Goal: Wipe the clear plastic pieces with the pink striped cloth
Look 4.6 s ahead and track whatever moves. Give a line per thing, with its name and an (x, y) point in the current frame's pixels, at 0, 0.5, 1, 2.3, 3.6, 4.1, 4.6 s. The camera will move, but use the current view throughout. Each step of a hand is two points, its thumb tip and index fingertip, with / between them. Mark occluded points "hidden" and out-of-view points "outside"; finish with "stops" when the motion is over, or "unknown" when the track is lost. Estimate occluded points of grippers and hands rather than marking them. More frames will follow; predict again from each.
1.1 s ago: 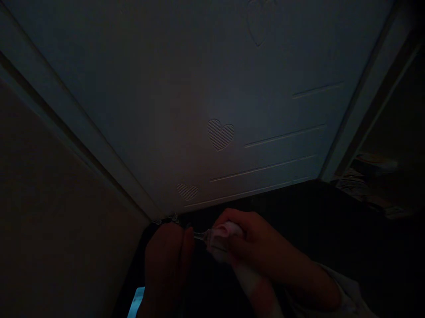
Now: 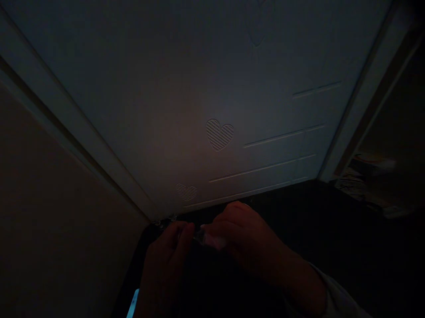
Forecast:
pink striped cloth: (214, 239) (220, 238) (231, 256) (217, 241) (222, 242) (224, 242) (221, 240)
small clear plastic goblet: (197, 235) (194, 240) (197, 248) (192, 230) (193, 232) (194, 233) (196, 228)
left hand: (191, 224)/(195, 235) (192, 233)/(194, 230) (189, 247)/(193, 238) (185, 215)/(192, 220) (188, 224)/(167, 214) (190, 223)/(171, 210) (196, 220)/(188, 214)
right hand: (214, 235)/(203, 237) (223, 236)/(205, 238) (217, 246)/(206, 245) (214, 235)/(205, 231) (213, 237)/(210, 245) (219, 235)/(206, 236) (215, 236)/(207, 240)

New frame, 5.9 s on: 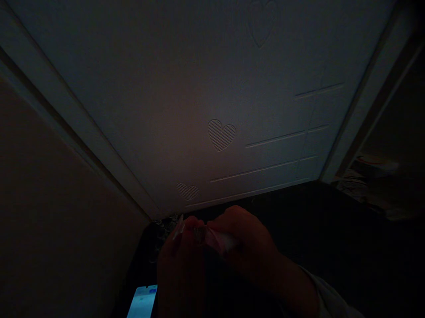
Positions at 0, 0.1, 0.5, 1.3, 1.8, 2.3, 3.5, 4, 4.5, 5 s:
pink striped cloth: (222, 241) (222, 241) (224, 240) (227, 239) (231, 246) (233, 246) hidden (226, 241) (220, 244) (221, 247)
small clear plastic goblet: (193, 231) (193, 231) (194, 230) (197, 230) (197, 238) (200, 235) (194, 265) (197, 235) (194, 239) (195, 242)
left hand: (201, 227)/(195, 221) (202, 226)/(195, 221) (200, 223)/(199, 217) (211, 234)/(199, 221) (215, 243)/(200, 227) (216, 240)/(207, 226) (207, 263)/(209, 268) (205, 232)/(201, 230) (183, 235)/(187, 228) (182, 234)/(192, 235)
right hand: (214, 236)/(205, 239) (217, 235)/(203, 235) (215, 235)/(208, 235) (217, 232)/(212, 233) (215, 237)/(212, 237) (215, 241)/(217, 239) unknown

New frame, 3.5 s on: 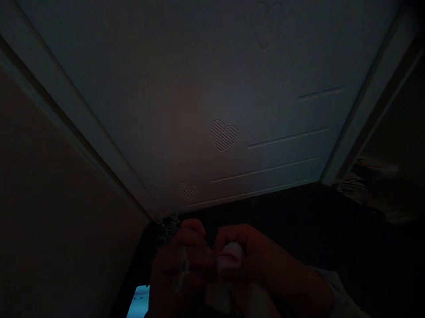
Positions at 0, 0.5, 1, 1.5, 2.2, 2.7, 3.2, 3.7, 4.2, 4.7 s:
pink striped cloth: hidden (230, 241) (226, 244) (225, 247) (237, 251) (232, 248) (237, 252) (232, 248) stops
small clear plastic goblet: (199, 266) (200, 235) (196, 239) (198, 242) (202, 247) (201, 244) (197, 239) (194, 236) (198, 238) (199, 241)
left hand: (212, 264)/(215, 268) (209, 232)/(205, 229) (186, 235)/(189, 227) (185, 233)/(195, 234) (185, 242)/(190, 239) (191, 247)/(197, 242) unknown

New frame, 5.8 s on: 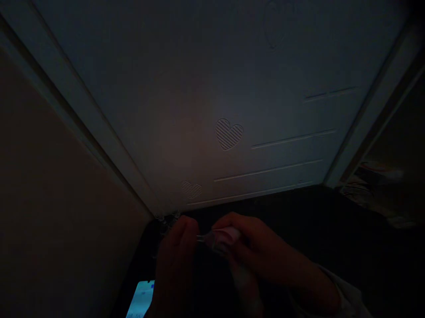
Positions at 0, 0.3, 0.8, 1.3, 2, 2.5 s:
pink striped cloth: (234, 254) (230, 249) (223, 249) (221, 233) (224, 237) (226, 235)
small clear plastic goblet: (203, 238) (197, 237) (200, 237) (202, 227) (210, 225) (211, 226)
left hand: (192, 227)/(196, 245) (186, 232)/(190, 241) (191, 230)/(195, 242) (197, 228)/(199, 234) (197, 228)/(208, 221) (197, 230)/(209, 225)
right hand: (224, 240)/(211, 239) (221, 236)/(208, 231) (223, 229)/(210, 204) (231, 216)/(216, 224) (213, 235)/(223, 240) (212, 234)/(213, 238)

